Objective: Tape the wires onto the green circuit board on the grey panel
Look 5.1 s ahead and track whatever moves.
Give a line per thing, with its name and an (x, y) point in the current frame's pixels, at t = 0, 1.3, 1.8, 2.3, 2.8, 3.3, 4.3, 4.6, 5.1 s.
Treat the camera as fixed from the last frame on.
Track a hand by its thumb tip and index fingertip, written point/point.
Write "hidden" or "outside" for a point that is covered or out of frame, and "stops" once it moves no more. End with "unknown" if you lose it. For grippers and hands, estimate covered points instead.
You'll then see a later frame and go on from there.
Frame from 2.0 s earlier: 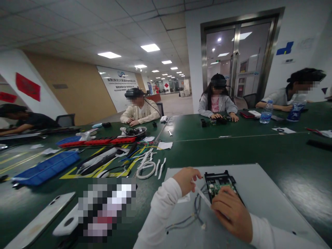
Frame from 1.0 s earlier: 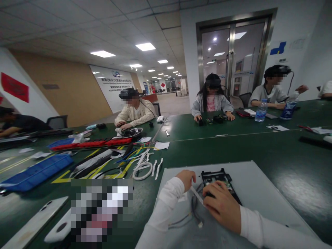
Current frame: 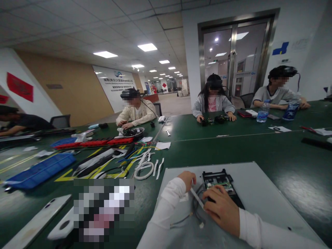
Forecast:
white tape strip: (197, 198) (197, 199) (197, 199) (197, 200) (196, 200) (195, 206) (197, 204) stops
left hand: (188, 185)/(195, 185) (192, 194)/(194, 186) (189, 192)/(191, 184) (186, 188)/(189, 183) (186, 187)/(189, 183) (187, 192)/(190, 186) (182, 177)/(184, 174) (170, 173)/(170, 168) (165, 175)/(164, 172)
right hand: (207, 209)/(206, 211) (207, 215)/(201, 210) (207, 214)/(203, 212) (208, 214)/(205, 214) (208, 216)/(206, 218) (210, 223)/(206, 224) (210, 224)/(203, 218) (225, 193)/(219, 183) (246, 175)/(243, 166)

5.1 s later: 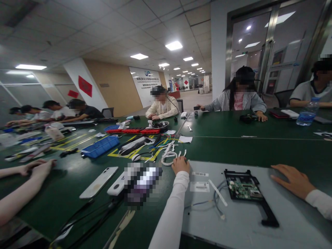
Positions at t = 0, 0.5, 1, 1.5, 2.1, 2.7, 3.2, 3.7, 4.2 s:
white tape strip: (185, 153) (183, 153) (185, 150) (193, 146) (246, 162) (245, 166) (244, 172) (262, 187) (263, 197)
left hand: (187, 162)/(186, 160) (188, 162)/(187, 160) (188, 161)/(190, 156) (194, 155)/(197, 150) (233, 169)/(243, 171) (229, 169)/(239, 172) (229, 170)/(236, 173) (247, 185)/(255, 189) (252, 204)/(262, 202)
right hand: (274, 178)/(272, 168) (274, 178)/(271, 168) (274, 177)/(271, 168) (273, 177)/(270, 168) (259, 174)/(253, 159) (260, 173)/(254, 169) (257, 176)/(252, 170) (279, 191)/(272, 188) (280, 195)/(278, 197)

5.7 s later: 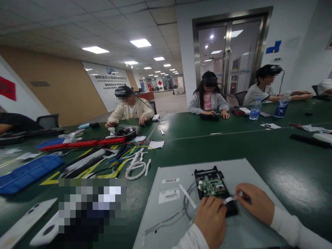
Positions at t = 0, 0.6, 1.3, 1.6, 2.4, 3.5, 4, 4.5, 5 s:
white tape strip: (148, 167) (148, 167) (148, 167) (148, 167) (147, 167) (148, 163) (169, 154) (199, 169) (199, 170)
left hand: (226, 220)/(229, 213) (220, 220)/(220, 218) (161, 182)/(160, 177) (149, 178)/(150, 174) (147, 170)/(147, 166) (147, 168)/(147, 167) (169, 161)/(171, 157) (192, 176)/(198, 172) (191, 175)/(196, 170)
right hand: (239, 197)/(238, 197) (243, 197)/(238, 193) (255, 178)/(256, 168) (253, 181)/(254, 171) (252, 182)/(251, 172) (252, 182)/(250, 172) (249, 179)/(247, 168) (207, 170)/(203, 159) (206, 164)/(206, 163)

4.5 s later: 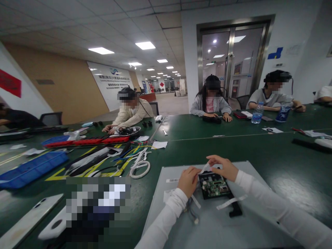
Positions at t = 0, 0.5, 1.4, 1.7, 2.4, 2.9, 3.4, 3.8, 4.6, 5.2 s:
left hand: (197, 175)/(203, 172) (195, 174)/(200, 170) (191, 176)/(196, 174) (192, 179)/(197, 178) (192, 179)/(198, 180) stops
right hand: (212, 170)/(208, 159) (210, 165)/(210, 164) (210, 168)/(210, 165) (210, 168)/(211, 166) (210, 168)/(209, 167) (210, 169)/(208, 168) stops

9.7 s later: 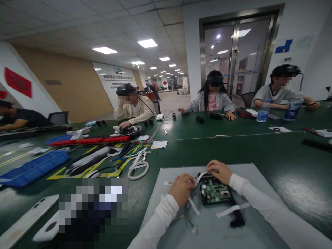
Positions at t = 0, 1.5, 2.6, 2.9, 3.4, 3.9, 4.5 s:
left hand: (190, 188)/(196, 190) (193, 187)/(200, 185) (188, 188)/(196, 189) (188, 189)/(193, 184) (188, 194)/(192, 183) (189, 199)/(193, 183) (192, 203)/(194, 184)

